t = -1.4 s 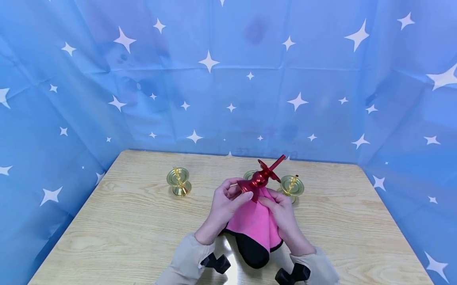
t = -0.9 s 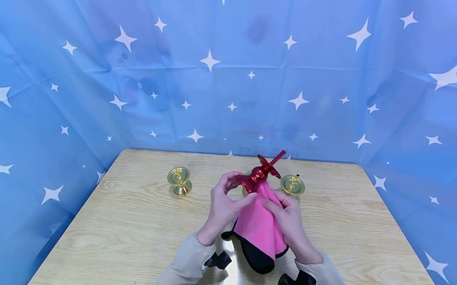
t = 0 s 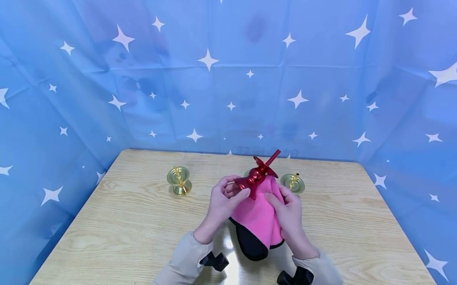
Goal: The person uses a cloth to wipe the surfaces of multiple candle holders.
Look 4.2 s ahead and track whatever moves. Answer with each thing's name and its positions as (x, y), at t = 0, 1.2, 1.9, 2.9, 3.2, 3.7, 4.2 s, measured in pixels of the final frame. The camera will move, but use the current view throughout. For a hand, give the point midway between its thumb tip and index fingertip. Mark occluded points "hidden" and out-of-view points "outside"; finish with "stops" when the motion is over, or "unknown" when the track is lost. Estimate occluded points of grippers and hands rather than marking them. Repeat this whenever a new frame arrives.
red candle holder: (257, 175) (248, 171) (249, 173) (237, 178) (229, 178) (223, 179) (222, 181)
pink cloth with black trim: (257, 217) (260, 210) (260, 213) (256, 219) (261, 219) (266, 222) (270, 223)
left hand: (250, 185) (247, 184) (248, 185) (245, 184) (239, 181) (231, 183) (229, 185)
right hand: (272, 188) (269, 184) (268, 186) (262, 193) (269, 193) (277, 196) (283, 198)

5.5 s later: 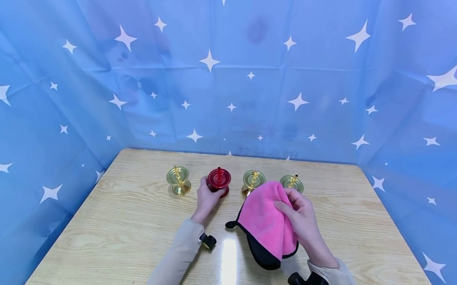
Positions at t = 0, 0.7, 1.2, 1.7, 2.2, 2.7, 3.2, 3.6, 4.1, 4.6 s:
gold candle holder: (179, 180) (179, 180) (179, 180) (179, 180) (179, 179) (179, 180) (182, 180) (188, 180) (200, 185) (217, 191)
left hand: (223, 184) (203, 191) (186, 189) (185, 185) (188, 186) (188, 186) (191, 185) (197, 185) (209, 189) (223, 200)

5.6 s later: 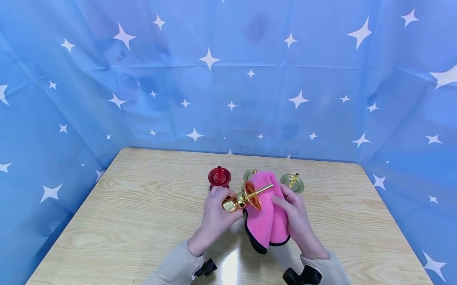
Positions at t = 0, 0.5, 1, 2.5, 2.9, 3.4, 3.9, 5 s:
pink cloth with black trim: (267, 211) (266, 212) (260, 212) (270, 206) (260, 216) (257, 219) (261, 209) (257, 220)
left hand: (244, 205) (243, 203) (246, 204) (238, 202) (240, 198) (242, 198) (245, 200) (241, 195)
right hand: (274, 190) (279, 198) (270, 195) (283, 193) (269, 202) (267, 204) (272, 203) (265, 204)

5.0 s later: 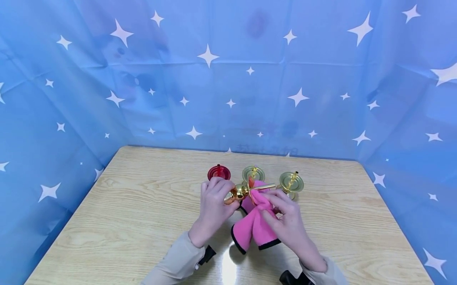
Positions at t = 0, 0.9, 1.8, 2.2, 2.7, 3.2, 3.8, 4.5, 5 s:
pink cloth with black trim: (257, 219) (257, 207) (249, 226) (247, 224) (254, 223) (256, 225) (256, 221) (254, 224) (251, 215)
gold candle holder: (241, 192) (239, 194) (246, 194) (243, 183) (250, 186) (256, 192) (261, 188) (251, 178) (250, 178)
left hand: (240, 194) (243, 199) (252, 199) (248, 189) (252, 195) (256, 203) (256, 196) (249, 187) (247, 187)
right hand: (264, 202) (267, 200) (261, 198) (259, 202) (267, 198) (269, 198) (272, 194) (264, 202) (260, 199)

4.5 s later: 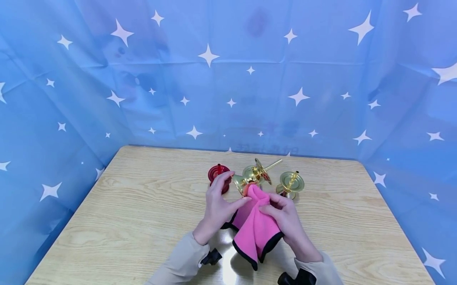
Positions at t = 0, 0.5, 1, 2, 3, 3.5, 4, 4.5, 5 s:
pink cloth with black trim: (254, 223) (251, 215) (252, 219) (250, 223) (280, 214) (294, 224) (305, 232) (315, 239) (317, 239)
gold candle holder: (251, 177) (251, 177) (253, 181) (242, 184) (194, 179) (181, 178) (181, 178) (183, 177) (186, 178)
left hand: (249, 186) (247, 187) (248, 190) (246, 191) (203, 182) (190, 182) (190, 181) (192, 182) (193, 184)
right hand: (264, 201) (261, 198) (264, 194) (260, 203) (306, 199) unknown

